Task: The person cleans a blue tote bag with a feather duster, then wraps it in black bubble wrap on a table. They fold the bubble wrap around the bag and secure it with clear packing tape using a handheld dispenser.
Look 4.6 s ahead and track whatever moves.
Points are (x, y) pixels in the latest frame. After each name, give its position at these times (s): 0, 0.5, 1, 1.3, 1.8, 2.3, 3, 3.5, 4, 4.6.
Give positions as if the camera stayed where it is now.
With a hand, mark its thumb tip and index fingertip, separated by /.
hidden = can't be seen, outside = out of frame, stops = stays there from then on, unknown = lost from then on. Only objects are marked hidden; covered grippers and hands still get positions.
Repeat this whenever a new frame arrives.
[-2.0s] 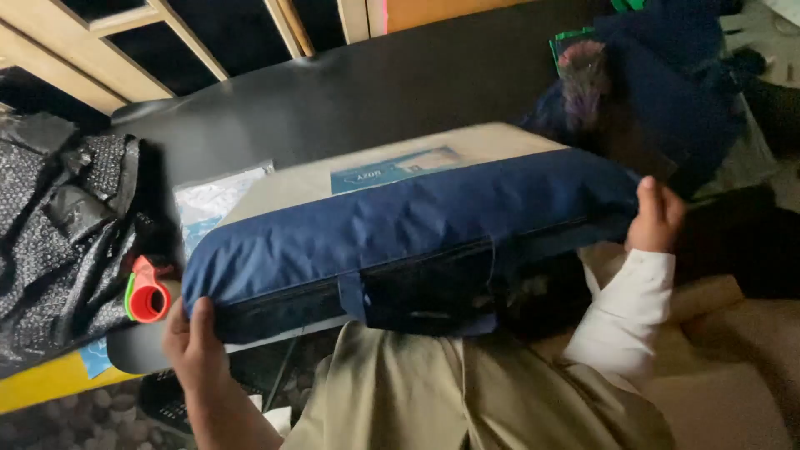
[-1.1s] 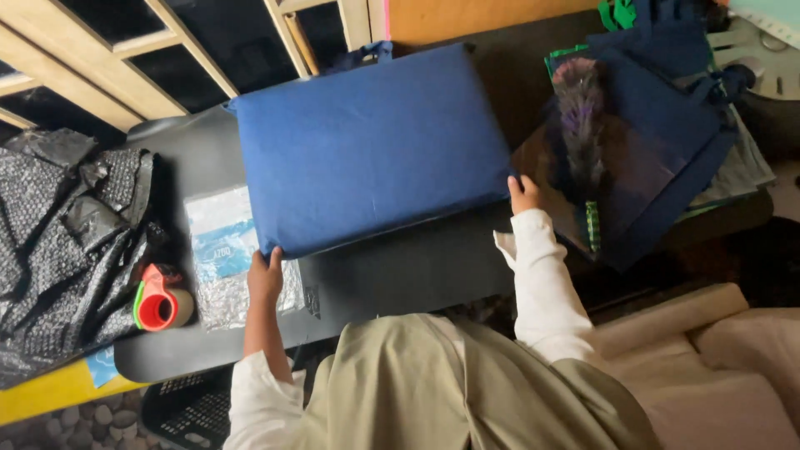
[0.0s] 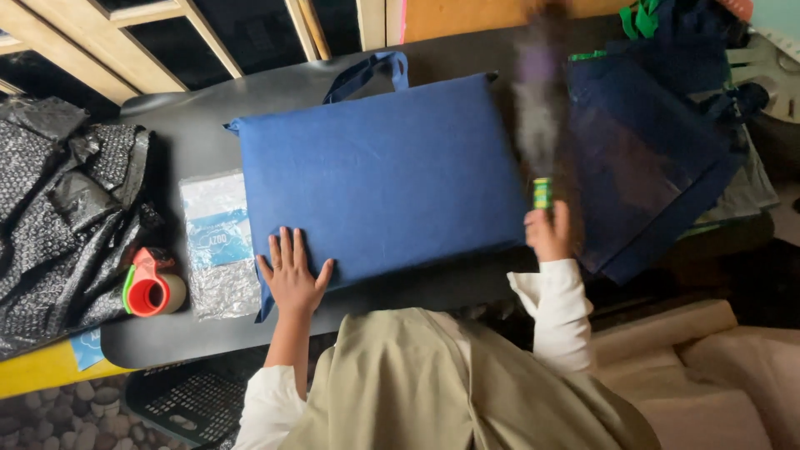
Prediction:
feather duster with green handle: (541, 119) (363, 153) (333, 187) (288, 224) (348, 194) (411, 155) (392, 227) (441, 212) (490, 155) (485, 149)
right hand: (541, 210)/(544, 203) (457, 207)/(451, 190) (444, 221)/(437, 207) (441, 238)/(429, 225) (482, 234)/(470, 220) (512, 235)/(505, 217) (502, 245)/(491, 233) (558, 248)/(545, 234) (589, 241)/(580, 223) (575, 243)/(570, 223)

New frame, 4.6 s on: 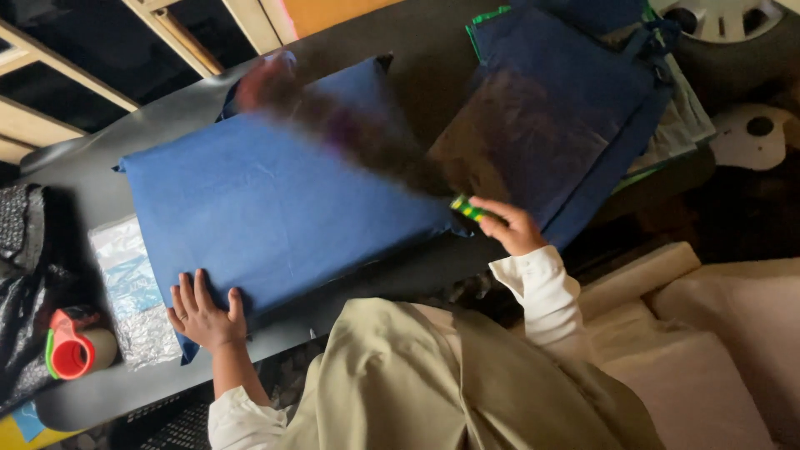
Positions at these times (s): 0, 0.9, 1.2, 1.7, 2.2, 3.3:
filled blue tote bag: (285, 194) (284, 190) (293, 189) (534, 100) (558, 94) (406, 122)
feather duster with green handle: (362, 140) (591, 102) (591, 102) (591, 102) hidden hidden
left hand: (237, 289)/(198, 270) (177, 294)/(157, 291) (202, 290)/(188, 287) (414, 225)/(397, 182) (353, 258)/(353, 243) outside
right hand: (481, 219)/(473, 200) (488, 205)/(492, 185) (456, 210)/(461, 221) (709, 120)/(737, 115) (588, 144)/(621, 125) (317, 275)/(314, 260)

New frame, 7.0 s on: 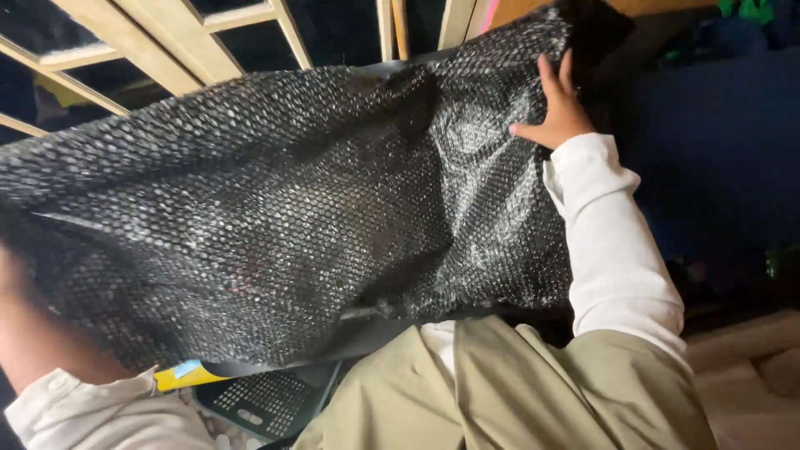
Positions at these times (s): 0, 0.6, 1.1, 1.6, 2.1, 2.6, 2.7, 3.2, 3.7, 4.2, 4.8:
filled blue tote bag: (712, 150) (712, 150) (712, 150) (712, 150) (728, 152) (753, 131) (764, 133) (676, 176) (671, 181) stops
black bubble wrap sheet: (306, 206) (334, 216) (358, 226) (381, 242) (407, 249) (453, 248) (453, 248) (453, 248) (453, 248) (354, 201) (361, 153)
right hand: (514, 129)/(543, 59) (565, 226)/(577, 221) (584, 213)/(592, 209) (589, 252)/(579, 232) (635, 240)/(661, 244) (693, 201)/(718, 220) (707, 184)/(737, 209) (562, 263)/(572, 271) (486, 218)/(492, 179) (431, 161)/(430, 142) (457, 131)/(465, 108)

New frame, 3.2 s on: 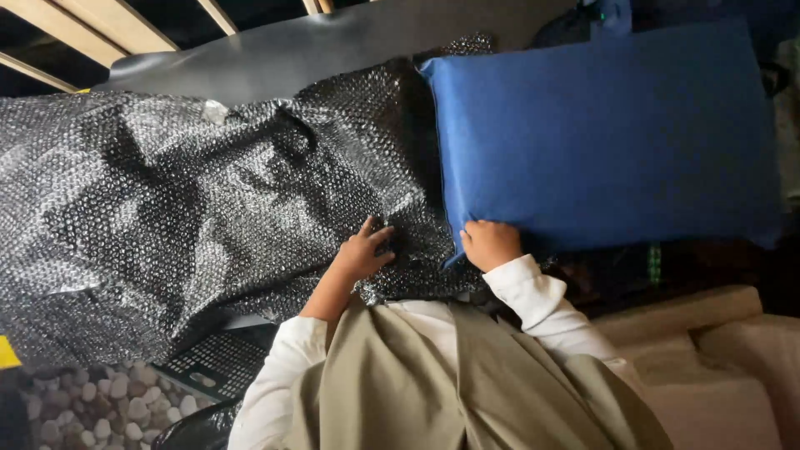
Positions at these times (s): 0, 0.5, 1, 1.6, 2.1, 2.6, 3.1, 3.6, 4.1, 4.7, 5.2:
filled blue tote bag: (600, 144) (590, 149) (590, 149) (590, 149) (590, 149) (588, 155) (549, 150) (234, 212) (244, 214) (262, 203) (458, 167)
black bubble wrap sheet: (244, 206) (244, 206) (182, 161) (182, 107) (230, 183) (230, 183) (230, 183) (230, 183) (230, 183) (508, 101) (717, 115)
left hand: (394, 256)/(392, 228) (333, 204)/(319, 178) (269, 180)/(229, 120) (250, 175)/(197, 127) (305, 173)/(288, 149) (478, 213)/(449, 187) (395, 253)/(377, 208) (96, 300)/(87, 279) (112, 279)/(108, 275) (148, 277)/(130, 279) (351, 224)/(323, 220)
right hand: (463, 233)/(474, 241) (369, 184)/(371, 142) (344, 124)/(346, 104) (373, 93)/(384, 67) (500, 88)/(503, 63) (751, 172)/(754, 197) (763, 208)/(744, 229) (412, 231)/(421, 247) (483, 214)/(510, 201) (556, 163)/(561, 157) (781, 138)/outside

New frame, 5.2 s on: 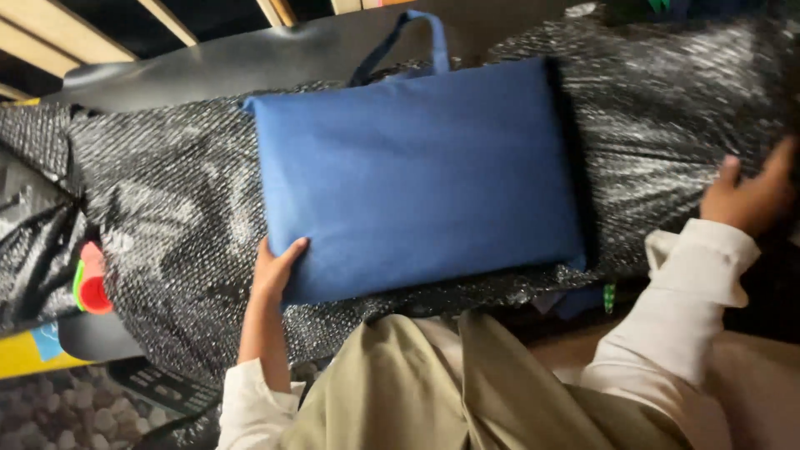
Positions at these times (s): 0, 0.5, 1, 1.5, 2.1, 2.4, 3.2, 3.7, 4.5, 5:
filled blue tote bag: (419, 181) (424, 177) (388, 200) (387, 200) (403, 199) stops
black bubble wrap sheet: (612, 162) (192, 237) (192, 237) (192, 237) (192, 237) (198, 249) (192, 260) (186, 226) (286, 272) (274, 266)
left hand: (304, 240)/(279, 234) (311, 238)/(279, 223) (270, 271)/(242, 259) (267, 271)/(240, 259) (221, 295)/(230, 283) (190, 348)/(169, 377) (127, 373)/(125, 386) (236, 374)/(233, 366) (169, 209)/(178, 203) (185, 103)/(163, 89)
right hand: (730, 162)/(790, 136) (557, 177)/(570, 182) (519, 200)/(543, 201) (522, 202)/(543, 202) (504, 248)/(506, 269) (436, 306)/(436, 305) (425, 310)/(425, 311) (370, 310)/(379, 324) (326, 290)/(339, 289) (324, 297)/(335, 291)

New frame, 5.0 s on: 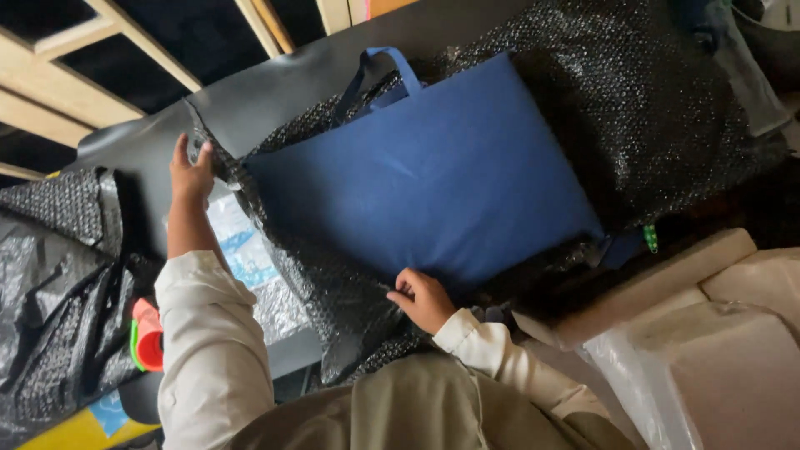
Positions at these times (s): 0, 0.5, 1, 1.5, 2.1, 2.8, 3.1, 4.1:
black bubble wrap sheet: (319, 288) (301, 229) (313, 217) (333, 222) (345, 237) (342, 269) (344, 273) (349, 214)
left hand: (210, 142)/(185, 135) (178, 124)/(178, 129) (270, 141)/(248, 118) (366, 258)/(338, 214) (380, 279)/(348, 251) (352, 386)/(327, 375) (336, 413)/(333, 410) (395, 303)/(366, 264)
right hand: (389, 297)/(399, 287) (388, 301)/(398, 296) (388, 298)/(379, 294) (409, 352)/(421, 319) (429, 353)/(435, 339) (416, 343)/(427, 339) (413, 342)/(425, 339) (529, 274)/(524, 268)

